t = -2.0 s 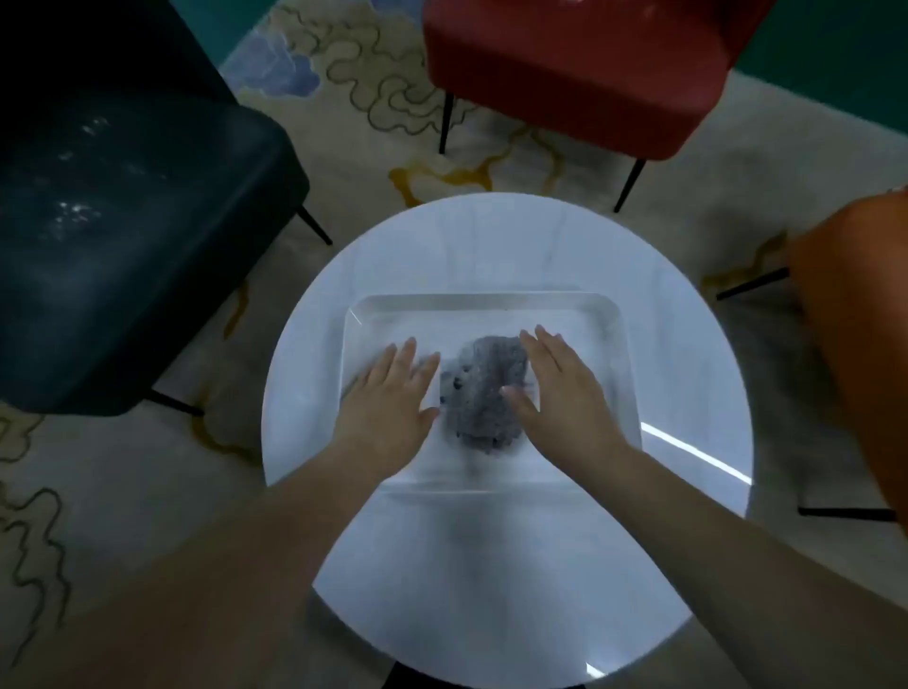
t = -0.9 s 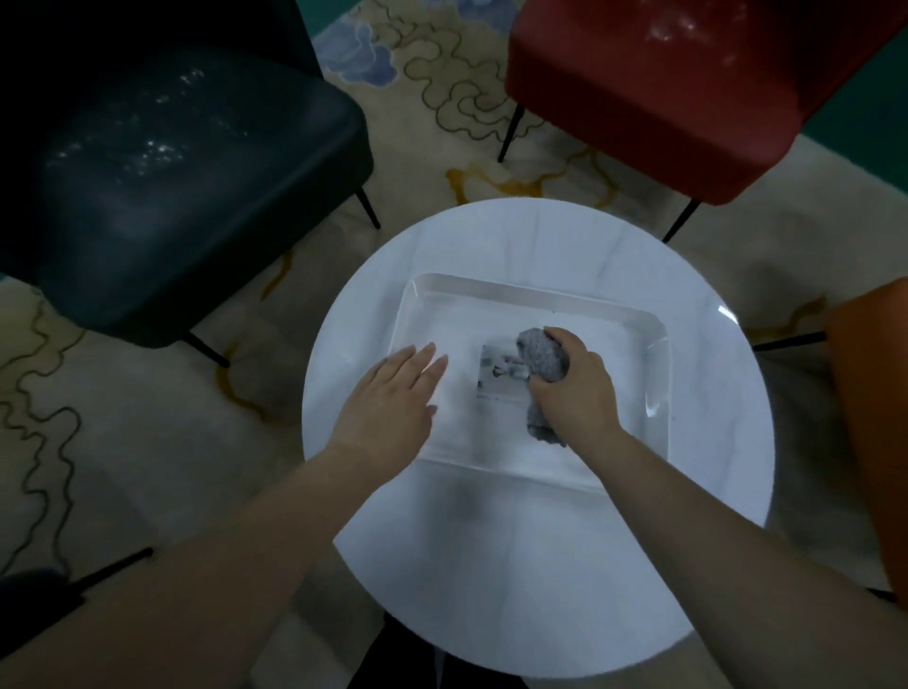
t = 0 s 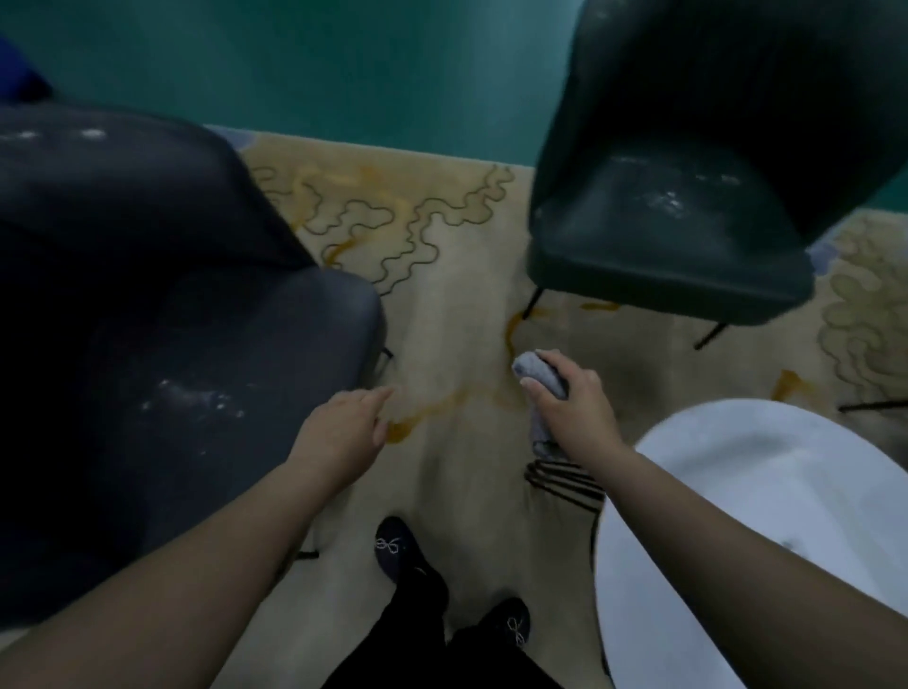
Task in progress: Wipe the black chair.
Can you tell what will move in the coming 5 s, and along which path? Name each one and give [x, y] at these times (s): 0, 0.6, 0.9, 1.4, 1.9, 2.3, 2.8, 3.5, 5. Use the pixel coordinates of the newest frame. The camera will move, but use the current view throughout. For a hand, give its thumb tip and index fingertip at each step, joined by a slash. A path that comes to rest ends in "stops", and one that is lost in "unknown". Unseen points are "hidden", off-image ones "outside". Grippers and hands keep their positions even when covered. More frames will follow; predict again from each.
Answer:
gray cloth: [541, 395] [311, 329] [270, 318] [244, 373] [230, 378] [217, 391] [207, 352] [183, 304] [117, 328]
left hand: [387, 415]/[390, 382] [205, 422]/[179, 414] [189, 430]/[151, 437] [219, 457]/[174, 463] [221, 463]/[177, 474] [204, 459]/[164, 471] [186, 450]/[151, 456] [196, 447]/[155, 458] [127, 411]/[95, 414]
right hand: [524, 377]/[536, 350] [293, 329]/[286, 302] [250, 321]/[235, 303] [235, 376]/[216, 362] [241, 386]/[215, 371] [233, 398]/[204, 381] [222, 355]/[194, 339] [190, 316]/[172, 299] [125, 328]/[103, 324]

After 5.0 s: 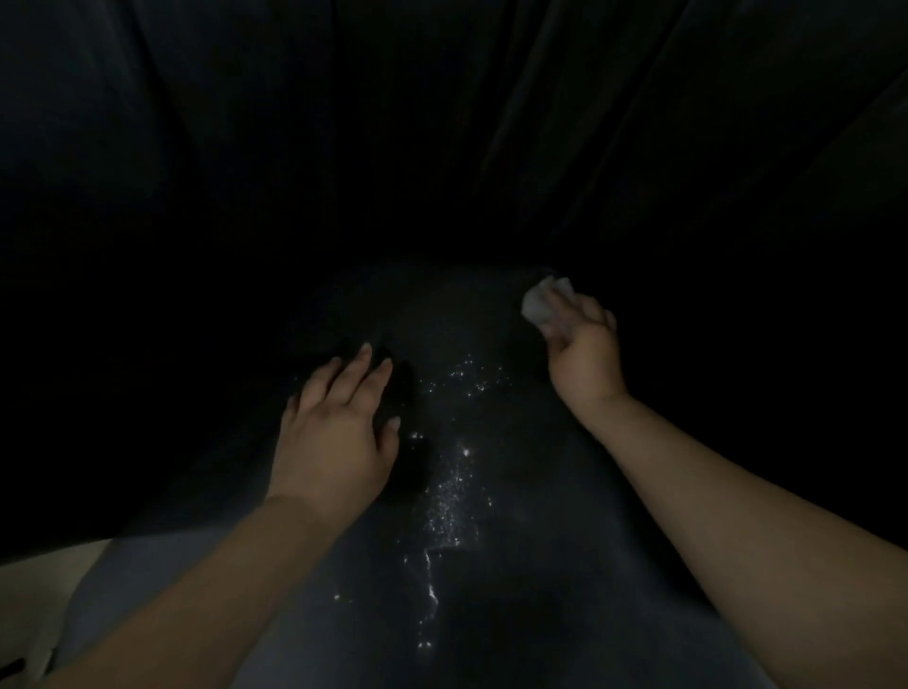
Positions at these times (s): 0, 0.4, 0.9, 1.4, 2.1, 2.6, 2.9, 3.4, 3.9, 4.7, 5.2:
gray cloth: [546, 304] [580, 282] [449, 342] [453, 378] [431, 312] [336, 286] [254, 383] [235, 378] [164, 497] [381, 461] [463, 400]
left hand: [395, 420]/[382, 359] [386, 415]/[374, 360] [394, 411]/[384, 356] [364, 423]/[364, 370] [298, 482]/[280, 425] [260, 517]/[242, 463] [243, 534]/[223, 481] [208, 558]/[188, 507] [192, 578]/[174, 533] [289, 528]/[265, 468] [307, 541]/[283, 473]
right hand: [550, 322]/[549, 285] [583, 292]/[580, 273] [470, 356]/[444, 327] [472, 406]/[443, 367] [440, 338]/[433, 284] [349, 305]/[335, 263] [273, 385]/[240, 376] [238, 381]/[217, 355] [178, 492]/[133, 503] [419, 476]/[375, 460] [482, 433]/[455, 398]

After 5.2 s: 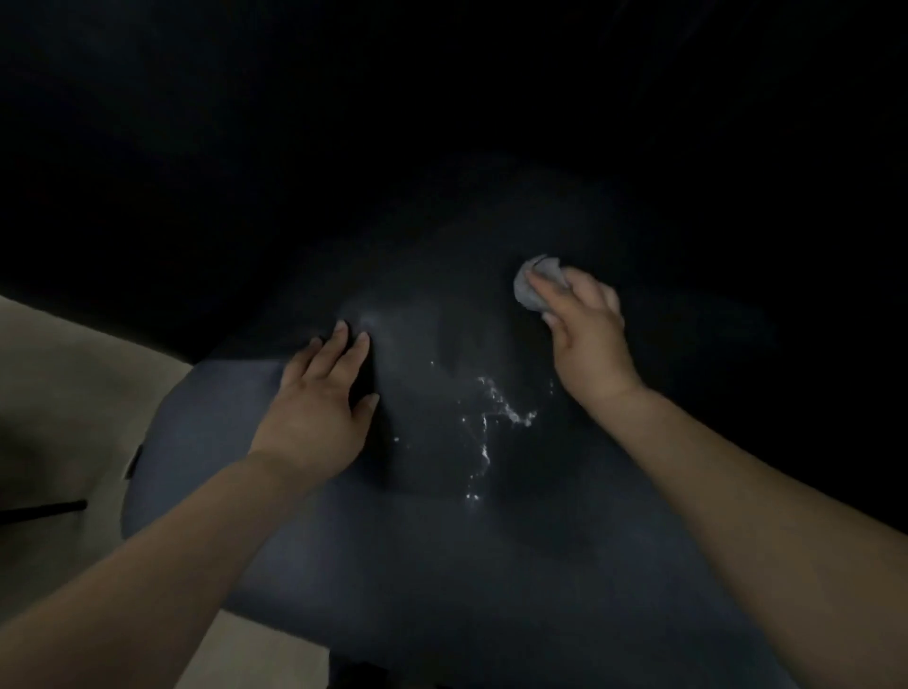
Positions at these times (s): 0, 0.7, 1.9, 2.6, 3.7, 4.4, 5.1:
gray cloth: [538, 283] [422, 329] [551, 417] [368, 432] [685, 480] [699, 498] [783, 376]
left hand: [373, 388]/[358, 324] [366, 436]/[370, 360] [353, 481]/[360, 410] [307, 481]/[307, 412] [435, 520]/[446, 447] [505, 512]/[519, 441] [554, 421]/[553, 355]
right hand: [552, 318]/[530, 279] [454, 351]/[417, 288] [547, 435]/[570, 386] [382, 461]/[349, 417] [668, 493]/[697, 461] [687, 512]/[720, 468] [773, 385]/[805, 365]

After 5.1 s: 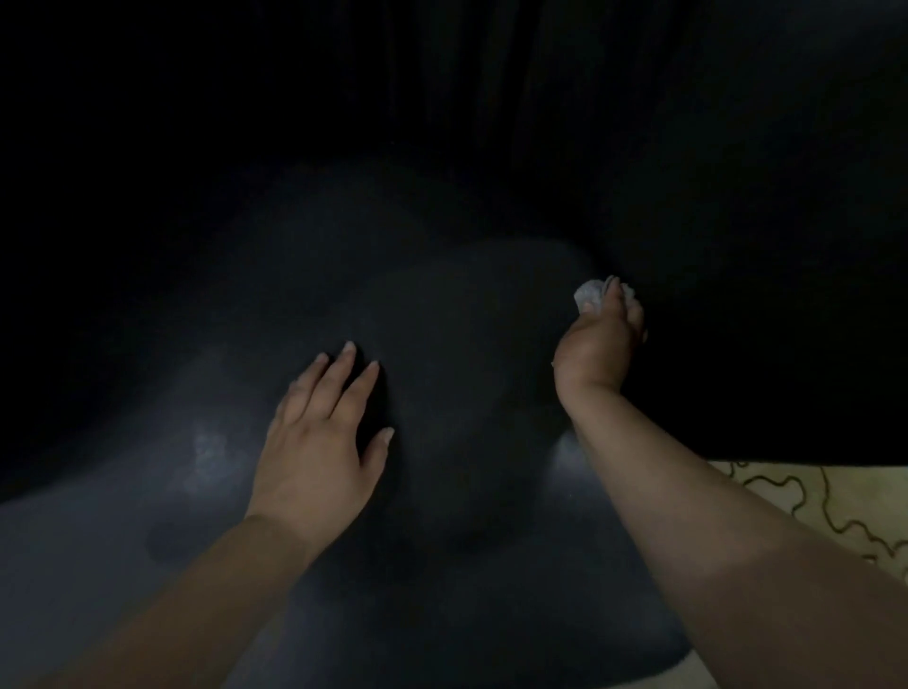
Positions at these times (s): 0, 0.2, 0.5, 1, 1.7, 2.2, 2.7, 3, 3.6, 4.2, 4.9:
gray cloth: [599, 298] [591, 278] [559, 235] [408, 290] [309, 365] outside hidden hidden hidden hidden hidden
left hand: [385, 430]/[367, 362] [398, 395]/[375, 330] [398, 388]/[377, 319] [351, 385]/[339, 324] outside unknown
right hand: [591, 310]/[615, 281] [585, 281]/[606, 256] [563, 237]/[570, 213] [419, 309]/[397, 270] [290, 321]/[292, 252] outside unknown

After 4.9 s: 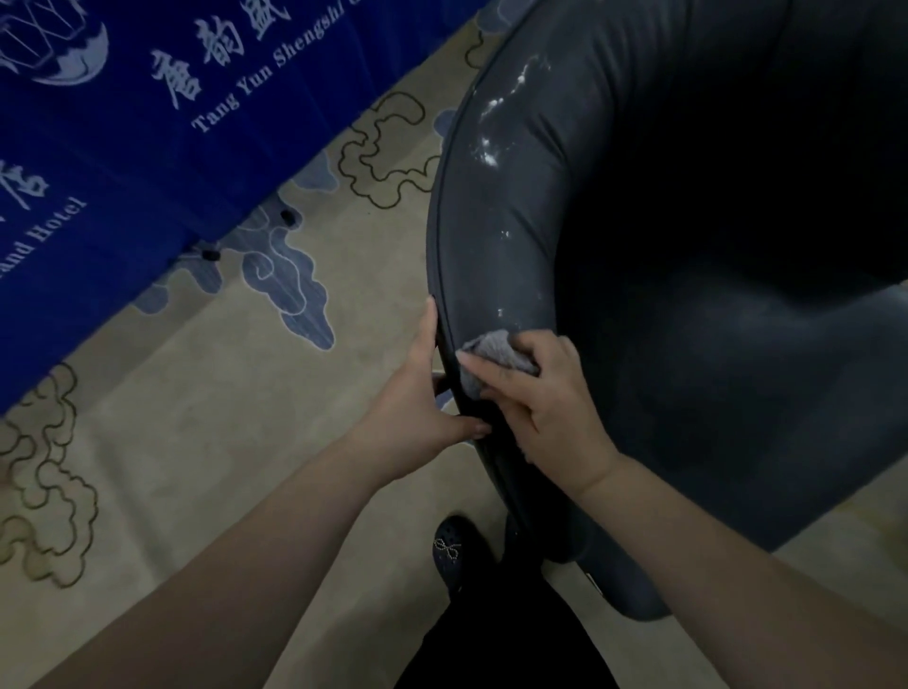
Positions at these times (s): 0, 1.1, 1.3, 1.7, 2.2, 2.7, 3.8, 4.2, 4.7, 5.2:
gray cloth: [494, 361] [530, 317] [535, 218] [509, 270] [489, 162] [529, 35] [495, 64] [590, 11] outside outside
left hand: [479, 431]/[432, 300] [489, 309]/[440, 185] [483, 292]/[457, 170] [467, 270]/[462, 129] [463, 231]/[471, 119] [485, 169]/[492, 66] [475, 127]/[507, 37] [492, 118]/[518, 23] [514, 93]/outside [574, 27]/outside
right hand: [491, 380]/[468, 344] [513, 341]/[509, 290] [522, 234]/[529, 187] [493, 293]/[496, 240] [474, 181]/[464, 141] [516, 49]/[514, 17] [487, 80]/[499, 32] [579, 18]/outside outside [595, 1]/outside

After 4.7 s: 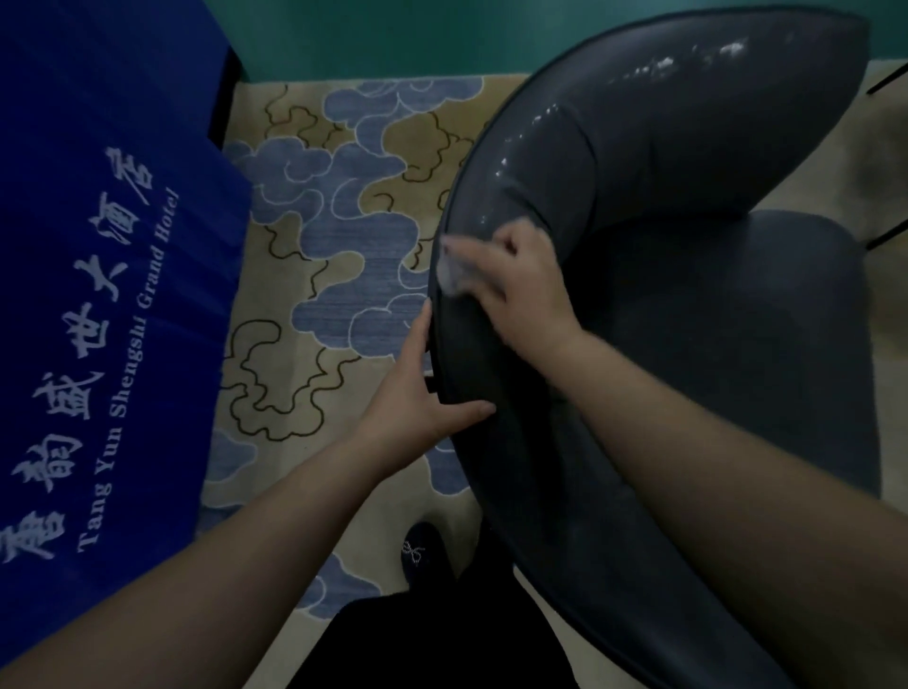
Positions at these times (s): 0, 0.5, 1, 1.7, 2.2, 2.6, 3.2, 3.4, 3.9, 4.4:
gray cloth: [463, 271] [476, 266] [478, 232] [508, 153] [540, 137] [608, 66] [616, 58] [622, 60] [662, 54] [726, 32]
left hand: [496, 409]/[437, 299] [483, 308]/[443, 217] [464, 242]/[458, 152] [501, 189]/[510, 104] [520, 140]/[537, 56] [556, 110]/[590, 41] [574, 84]/[628, 23] [586, 76]/[642, 23] [643, 53]/[706, 3] [686, 46]/[744, 9]
right hand: [470, 275]/[453, 238] [478, 274]/[470, 230] [477, 246]/[479, 193] [504, 165]/[513, 118] [532, 148]/[551, 99] [603, 69]/[630, 31] [609, 67]/[645, 23] [620, 65]/[654, 31] [656, 57]/[694, 31] [719, 35]/[760, 8]

